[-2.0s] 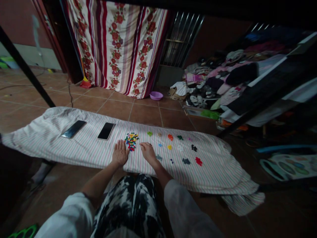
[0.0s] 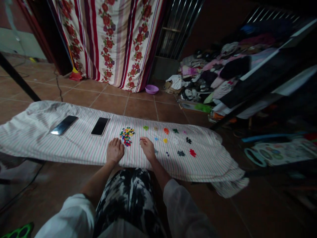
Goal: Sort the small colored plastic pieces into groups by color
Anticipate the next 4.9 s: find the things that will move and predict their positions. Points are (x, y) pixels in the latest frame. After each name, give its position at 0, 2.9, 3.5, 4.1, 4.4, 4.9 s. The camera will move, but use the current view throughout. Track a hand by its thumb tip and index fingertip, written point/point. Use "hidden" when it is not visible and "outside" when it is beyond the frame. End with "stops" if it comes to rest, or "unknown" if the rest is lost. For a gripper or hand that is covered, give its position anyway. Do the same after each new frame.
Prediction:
small dark blue plastic piece: (141, 139) (169, 154) (167, 152) hidden hidden hidden
left hand: (122, 145)/(121, 140) (130, 182)/(133, 181) (121, 164)/(125, 162) (117, 145)/(119, 143) stops
right hand: (141, 141)/(139, 139) (171, 156)/(167, 152) (167, 154)/(165, 152) (168, 151)/(165, 149) (149, 148)/(145, 146) (133, 144)/(130, 142)

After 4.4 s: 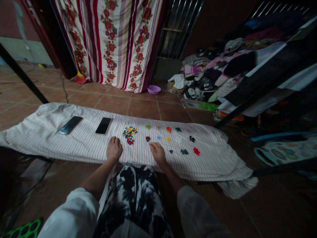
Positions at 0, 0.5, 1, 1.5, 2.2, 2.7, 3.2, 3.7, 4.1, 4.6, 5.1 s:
small dark gray plastic piece: hidden hidden (133, 141) (136, 141) (169, 144) (186, 150) (183, 150) hidden hidden hidden hidden
right hand: (151, 146)/(148, 145) (136, 142)/(133, 141) (134, 142)/(134, 141) (137, 143)/(136, 141) (170, 146)/(167, 143) (187, 151)/(184, 148) (185, 152)/(182, 149) (187, 152)/(183, 149) (175, 147)/(171, 145) (139, 147)/(135, 145) (134, 143)/(131, 141)

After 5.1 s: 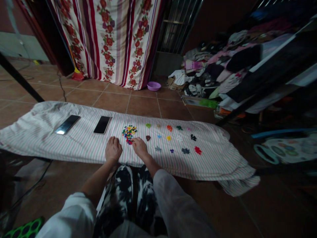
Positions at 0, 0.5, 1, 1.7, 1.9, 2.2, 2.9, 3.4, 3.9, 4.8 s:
small dark gray plastic piece: (132, 141) (133, 141) (136, 141) (165, 143) (178, 147) (185, 150) (187, 151) hidden hidden hidden
right hand: (134, 143)/(130, 141) (134, 143)/(133, 143) (136, 143)/(135, 142) (166, 145)/(165, 143) (178, 148)/(177, 147) (186, 152)/(185, 151) (189, 153)/(187, 152) (187, 153)/(184, 150) (162, 151)/(159, 149) (137, 147)/(133, 145)

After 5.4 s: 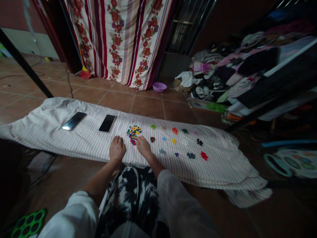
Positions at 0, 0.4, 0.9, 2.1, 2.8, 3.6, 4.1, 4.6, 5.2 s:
small light gray plastic piece: hidden (134, 138) (136, 139) (154, 142) (162, 150) (161, 151) hidden hidden hidden
right hand: (137, 141)/(133, 139) (135, 141)/(131, 138) (136, 141)/(134, 140) (156, 145)/(153, 142) (164, 153)/(160, 150) (163, 155)/(159, 151) (163, 154)/(160, 150) (157, 149)/(153, 146) (140, 141)/(137, 135)

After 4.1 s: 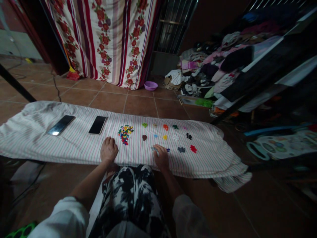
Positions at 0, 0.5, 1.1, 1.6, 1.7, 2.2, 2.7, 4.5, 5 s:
small white plastic piece: hidden hidden hidden (130, 137) (130, 137) (132, 138) (137, 137) (177, 137) hidden
right hand: (155, 151)/(152, 147) (149, 146)/(145, 144) (132, 139)/(129, 135) (131, 139)/(129, 138) (131, 139)/(130, 138) (133, 140)/(131, 139) (137, 140)/(135, 138) (180, 140)/(175, 137) (174, 140)/(173, 135)

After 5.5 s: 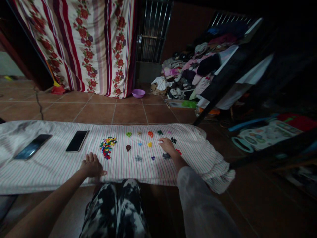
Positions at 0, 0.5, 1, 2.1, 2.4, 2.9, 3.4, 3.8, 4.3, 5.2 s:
right hand: (161, 144)/(158, 142) (159, 143)/(157, 142) (162, 146)/(160, 140) (160, 144)/(159, 141) (158, 144)/(157, 141) (160, 143)/(157, 141) (146, 141)/(142, 140) (120, 149)/(116, 148) (118, 144)/(116, 140) (117, 145)/(117, 143)

